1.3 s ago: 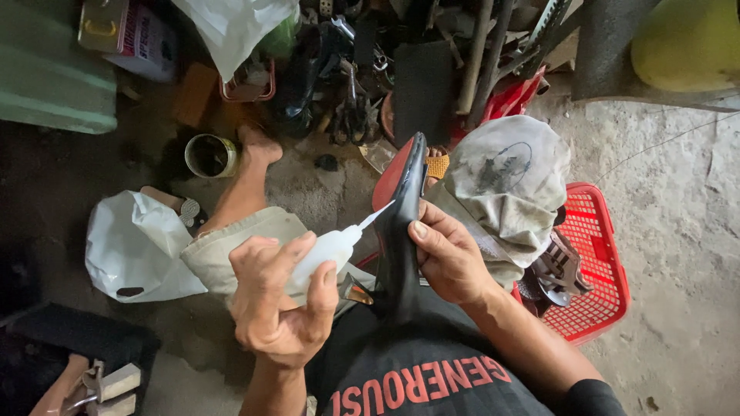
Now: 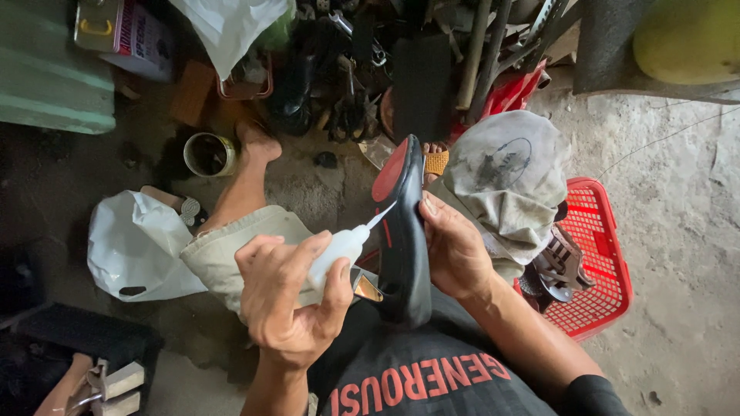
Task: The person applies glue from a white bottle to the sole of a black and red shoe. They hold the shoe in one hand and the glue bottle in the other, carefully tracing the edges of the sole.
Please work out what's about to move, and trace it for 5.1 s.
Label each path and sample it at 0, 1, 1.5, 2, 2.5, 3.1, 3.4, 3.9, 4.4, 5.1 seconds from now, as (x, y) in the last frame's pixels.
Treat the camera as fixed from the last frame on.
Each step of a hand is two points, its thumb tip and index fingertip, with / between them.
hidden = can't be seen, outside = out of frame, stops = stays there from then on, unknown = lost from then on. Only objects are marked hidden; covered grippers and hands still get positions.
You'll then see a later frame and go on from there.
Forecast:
white glue bottle: (338, 253) (339, 257) (343, 256) (348, 238) (349, 252) (345, 261) (348, 255) (348, 259) (345, 265) (348, 278)
black and red shoe: (402, 226) (403, 227) (403, 222) (404, 222) (405, 218) (408, 215) (410, 213) (418, 206) (421, 203) (430, 202)
left hand: (343, 259)/(326, 240) (342, 261)/(327, 244) (346, 257)/(332, 243) (354, 238)/(340, 225) (352, 252)/(341, 239) (346, 259)/(336, 245) (350, 255)/(342, 241) (348, 258)/(340, 246) (346, 263)/(338, 249) (350, 278)/(341, 261)
right hand: (422, 206)/(404, 209) (423, 200)/(399, 198) (425, 196)/(404, 192) (429, 188)/(402, 191) (431, 187)/(405, 192) (439, 184)/(408, 192) (441, 185)/(411, 188) (449, 179)/(424, 178) (454, 177)/(429, 178) (470, 177)/(436, 169)

